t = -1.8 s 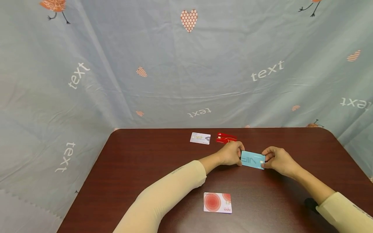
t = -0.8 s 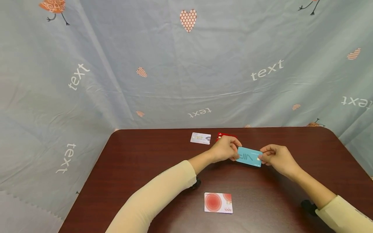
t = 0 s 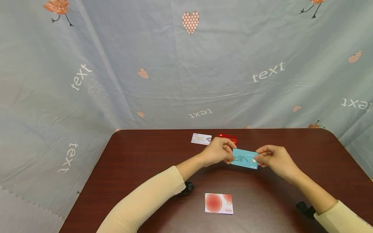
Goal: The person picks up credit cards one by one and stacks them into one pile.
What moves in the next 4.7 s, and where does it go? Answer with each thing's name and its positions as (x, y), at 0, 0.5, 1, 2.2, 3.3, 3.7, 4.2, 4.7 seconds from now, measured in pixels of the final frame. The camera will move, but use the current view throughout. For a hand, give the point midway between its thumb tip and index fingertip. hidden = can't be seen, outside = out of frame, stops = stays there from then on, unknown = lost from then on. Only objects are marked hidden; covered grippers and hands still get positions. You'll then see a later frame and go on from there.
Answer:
light blue VIP card: (245, 159) (239, 162) (233, 168) (222, 185) (218, 200) stops
left hand: (227, 154) (221, 158) (215, 164) (204, 179) (201, 194) stops
right hand: (247, 155) (241, 159) (235, 164) (223, 179) (219, 194) (219, 198) stops

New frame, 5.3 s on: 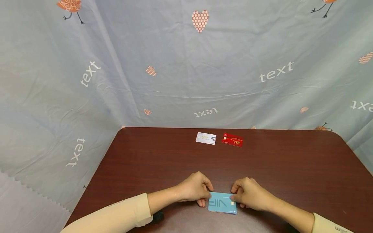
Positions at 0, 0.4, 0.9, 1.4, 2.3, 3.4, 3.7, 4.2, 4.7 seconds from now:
left hand: (204, 194) (198, 178) (192, 159) (188, 146) (187, 132) (190, 132) (191, 134) stops
right hand: (223, 196) (222, 182) (221, 168) (217, 153) (211, 137) (208, 134) (206, 135) (206, 138) (206, 139)

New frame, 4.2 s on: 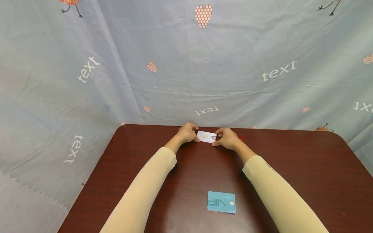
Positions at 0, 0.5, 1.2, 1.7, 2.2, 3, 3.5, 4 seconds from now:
white VIP card: (206, 137) (207, 137) (207, 135) (208, 137) (209, 142) (213, 146) (214, 151) (214, 155)
left hand: (192, 135) (192, 135) (191, 134) (191, 135) (193, 138) (195, 141) (197, 145) (196, 149)
right hand: (206, 137) (206, 138) (206, 138) (208, 137) (210, 139) (214, 142) (215, 146) (216, 150)

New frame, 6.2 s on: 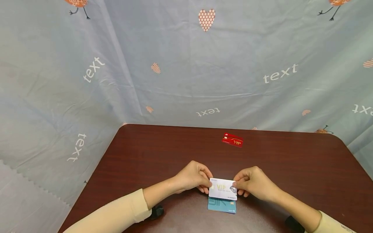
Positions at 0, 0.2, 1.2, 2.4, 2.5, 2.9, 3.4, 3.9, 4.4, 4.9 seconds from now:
white VIP card: (223, 189) (222, 193) (222, 199) stops
left hand: (205, 183) (204, 186) (204, 193) (203, 194) (203, 194) (203, 183) (203, 160) (205, 146) (209, 135) (212, 132)
right hand: (224, 184) (224, 187) (223, 195) (222, 197) (222, 196) (225, 193) (228, 176) (234, 159) (238, 145) (236, 139)

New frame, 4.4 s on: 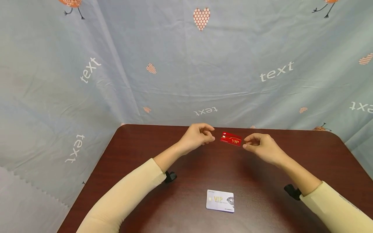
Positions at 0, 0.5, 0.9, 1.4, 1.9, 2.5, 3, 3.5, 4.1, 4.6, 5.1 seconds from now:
red VIP card: (231, 139) (231, 139) (231, 139) (231, 139) (231, 139) (231, 141) (231, 141) (230, 143) (230, 143) (228, 146) (227, 150)
left hand: (207, 135) (210, 131) (211, 132) (212, 134) (212, 136) (214, 138) (214, 139) (212, 139) (214, 139) (211, 141) (209, 146)
right hand: (235, 144) (234, 138) (232, 137) (231, 139) (231, 140) (230, 141) (230, 140) (231, 140) (230, 139) (229, 142) (228, 147)

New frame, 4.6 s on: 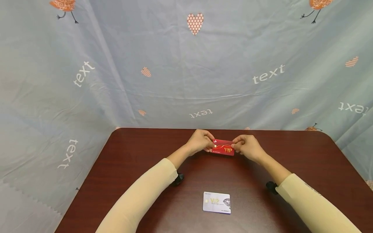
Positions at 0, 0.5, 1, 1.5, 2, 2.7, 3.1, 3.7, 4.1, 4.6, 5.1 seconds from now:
red VIP card: (223, 148) (222, 152) (221, 156) (218, 162) (217, 169) (216, 177) (216, 185) (216, 195) (216, 199) (217, 202) (216, 203)
left hand: (207, 143) (205, 148) (204, 152) (200, 158) (199, 165) (199, 173) (198, 180) (198, 189) (198, 192) (198, 195) (197, 195)
right hand: (224, 144) (223, 148) (222, 152) (219, 157) (218, 165) (218, 173) (217, 180) (217, 190) (217, 193) (217, 197) (217, 198)

